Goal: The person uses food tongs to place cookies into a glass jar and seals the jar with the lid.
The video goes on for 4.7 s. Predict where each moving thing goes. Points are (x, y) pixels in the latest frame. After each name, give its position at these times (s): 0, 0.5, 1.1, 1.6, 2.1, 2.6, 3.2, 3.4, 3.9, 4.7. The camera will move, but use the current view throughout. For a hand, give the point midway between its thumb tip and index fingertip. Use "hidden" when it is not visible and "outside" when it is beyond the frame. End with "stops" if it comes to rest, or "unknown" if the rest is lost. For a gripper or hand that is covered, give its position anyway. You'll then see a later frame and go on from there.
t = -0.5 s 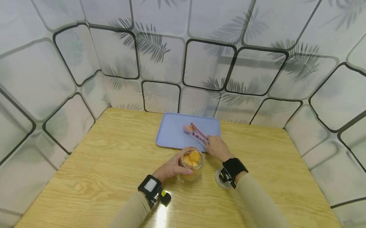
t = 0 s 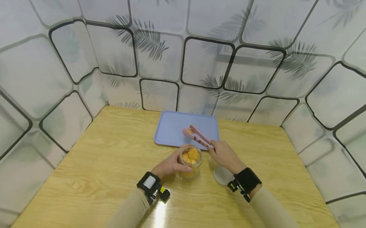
pink food tongs: (201, 139) (207, 143) (208, 157) (209, 163) (209, 163) (218, 159) (243, 154) (246, 152) (246, 153) (248, 160)
round orange cookie: (190, 131) (194, 134) (191, 145) (190, 152) (190, 152) (194, 154) stops
right hand: (210, 149) (218, 156) (219, 164) (220, 169) (219, 169) (226, 165) (249, 162) (251, 158) (248, 158) (217, 171)

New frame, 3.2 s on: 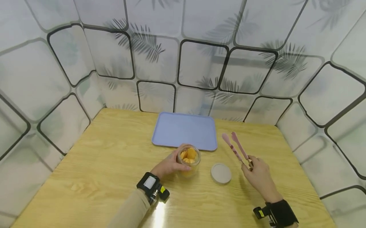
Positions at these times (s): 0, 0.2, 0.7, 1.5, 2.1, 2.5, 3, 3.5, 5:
pink food tongs: (239, 152) (242, 150) (242, 151) (244, 158) stops
round white jar lid: (221, 174) (221, 174) (221, 174) (221, 172) (210, 156) (193, 153) (188, 155) (187, 156) (188, 153)
right hand: (245, 160) (247, 157) (244, 156) (214, 169) (206, 153) (190, 150) (181, 155) (182, 157) (185, 151)

